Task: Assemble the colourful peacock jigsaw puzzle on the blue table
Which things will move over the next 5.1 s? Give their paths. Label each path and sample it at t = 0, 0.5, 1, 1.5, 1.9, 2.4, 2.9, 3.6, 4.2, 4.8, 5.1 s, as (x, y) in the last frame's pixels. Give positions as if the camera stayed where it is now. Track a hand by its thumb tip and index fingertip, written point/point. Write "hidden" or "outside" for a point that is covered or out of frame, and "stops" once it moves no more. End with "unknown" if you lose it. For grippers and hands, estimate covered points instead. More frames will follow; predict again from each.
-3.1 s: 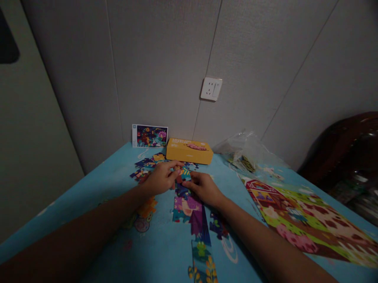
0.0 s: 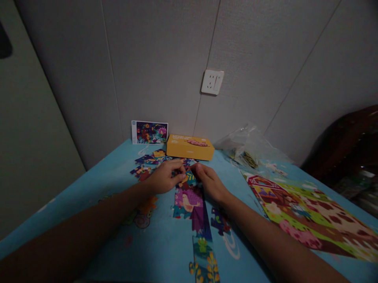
teal puzzle piece with yellow striped leaf pattern: (189, 179) (188, 173) (188, 174) (190, 177) (189, 176) (190, 173) (189, 176) (190, 179) (190, 178) (189, 176) (194, 169)
left hand: (186, 175)/(184, 178) (186, 174)/(183, 180) (186, 175)/(182, 180) (186, 177)/(180, 183) (186, 177)/(179, 182) (186, 172)/(181, 178) (185, 177)/(181, 182) (186, 177)/(183, 183) (186, 177)/(183, 183) (184, 169)/(179, 177) (178, 166)/(181, 168)
right hand: (193, 168)/(190, 177) (192, 169)/(193, 179) (189, 175)/(195, 185) (188, 180)/(191, 187) (189, 181)/(193, 187) (189, 177)/(189, 182) (186, 182)/(191, 188) (185, 184)/(188, 188) (185, 184)/(188, 188) (187, 179)/(193, 183) (193, 172)/(193, 176)

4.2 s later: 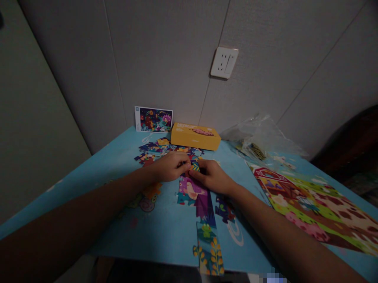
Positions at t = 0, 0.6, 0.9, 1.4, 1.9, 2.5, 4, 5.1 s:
teal puzzle piece with yellow striped leaf pattern: (194, 167) (193, 164) (199, 157) (197, 158) (196, 161) (195, 162) (194, 159) (199, 156)
left hand: (191, 165)/(187, 171) (189, 157)/(183, 165) (183, 154)/(186, 156) (181, 155)/(188, 148) (183, 156)/(189, 151) (183, 158)/(190, 153) (184, 159)/(191, 157) (176, 153)/(184, 153)
right hand: (189, 172)/(193, 176) (192, 167)/(197, 172) (198, 161)/(198, 165) (195, 162)/(195, 166) (194, 164)/(193, 168) (192, 166)/(193, 172) (193, 163)/(193, 166) (204, 155)/(200, 149)

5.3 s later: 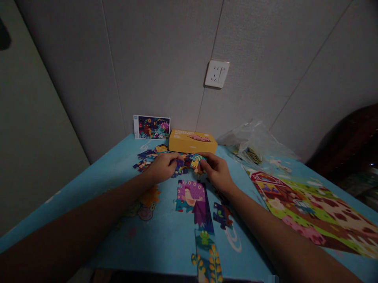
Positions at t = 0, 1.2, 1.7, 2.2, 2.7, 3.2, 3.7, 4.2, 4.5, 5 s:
teal puzzle piece with yellow striped leaf pattern: (196, 163) (194, 161) (198, 161) (213, 155) hidden hidden hidden hidden hidden hidden
dark purple puzzle piece: hidden hidden hidden hidden (191, 170) (189, 170) (190, 169) (199, 169) (199, 170) (211, 158)
left hand: (175, 162)/(183, 162) (180, 167)/(187, 161) (180, 163)/(186, 162) (179, 164)/(186, 163) (187, 169)/(193, 165) (180, 180)/(188, 167) (182, 182)/(188, 166) (185, 185)/(184, 182) (185, 185)/(183, 182) (162, 152)/(162, 148)
right hand: (200, 162)/(196, 156) (198, 164)/(200, 159) (199, 161)/(203, 162) (214, 157)/(217, 156) (192, 168)/(190, 164) (191, 171)/(190, 167) (192, 172)/(190, 167) (203, 170)/(200, 168) (202, 171)/(200, 169) (212, 159)/(211, 158)

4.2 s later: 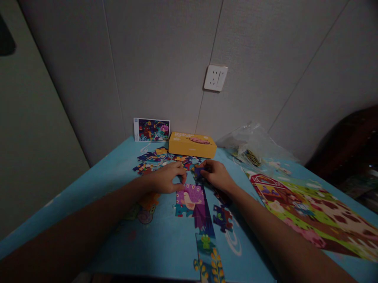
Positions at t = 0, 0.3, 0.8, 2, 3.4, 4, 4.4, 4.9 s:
dark purple puzzle piece: (199, 171) (198, 172) (210, 161) (207, 166) hidden hidden hidden hidden
yellow-orange puzzle piece: hidden hidden hidden (152, 153) (169, 185) stops
light blue and white puzzle piece: hidden hidden hidden hidden (196, 158) (193, 164) (187, 174) (188, 171)
left hand: (185, 188)/(184, 184) (185, 188)/(183, 185) (162, 154)/(162, 151) (152, 143)/(153, 144) (178, 156)/(179, 155) (182, 163)/(183, 158) (178, 159)/(180, 151) (188, 170)/(185, 163)
right hand: (203, 172)/(199, 170) (201, 173)/(199, 171) (212, 161)/(211, 161) (212, 164)/(209, 163) (199, 163)/(199, 157) (198, 165)/(198, 159) (189, 177)/(188, 171) (191, 168)/(193, 173)

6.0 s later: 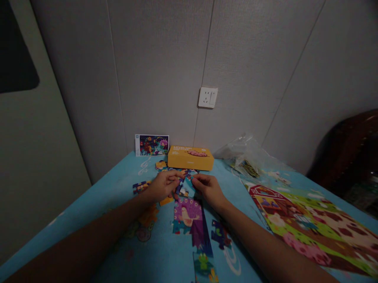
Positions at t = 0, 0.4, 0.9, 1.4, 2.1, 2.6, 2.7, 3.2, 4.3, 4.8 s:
light blue and white puzzle piece: (187, 186) (185, 192) (178, 240) (181, 249) (181, 249) (181, 249) (181, 250) (179, 253) (175, 257) (180, 229)
left hand: (183, 182)/(185, 180) (183, 184)/(185, 182) (181, 185)/(186, 183) (180, 185)/(185, 182) (180, 186)/(185, 183) (180, 186)/(185, 183) (180, 186)/(185, 183) (179, 186)/(185, 183) (179, 186)/(186, 183) (177, 178)/(182, 176)
right hand: (191, 180)/(190, 186) (188, 186)/(190, 190) (180, 229)/(178, 225) (186, 247)/(179, 228) (186, 239)/(183, 230) (186, 242)/(181, 230) (185, 243)/(182, 232) (187, 261)/(185, 230) (182, 281)/(183, 240) (182, 246)/(188, 219)

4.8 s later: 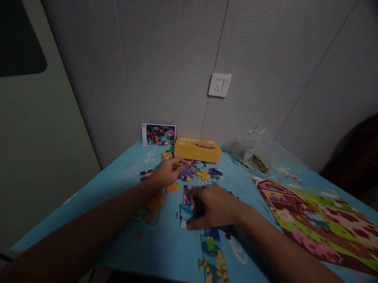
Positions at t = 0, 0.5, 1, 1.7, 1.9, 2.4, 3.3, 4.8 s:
light blue and white puzzle piece: (187, 216) (184, 196) (214, 166) (216, 165) (215, 166) (217, 168) hidden hidden
dark blue multicoloured puzzle piece: hidden hidden hidden hidden hidden hidden (215, 176) (196, 176)
left hand: (184, 167)/(188, 166) (170, 162)/(175, 157) (186, 179)/(186, 170) (181, 167)/(178, 161) (175, 166)/(167, 158) (173, 160)/(168, 161) (178, 172)/(168, 166) (190, 174)/(194, 171)
right hand: (189, 232)/(194, 207) (187, 203)/(193, 198) (213, 167)/(217, 171) (217, 168)/(218, 170) (216, 168)/(217, 170) (221, 171)/(218, 164) (214, 191)/(223, 190) (194, 182)/(193, 172)

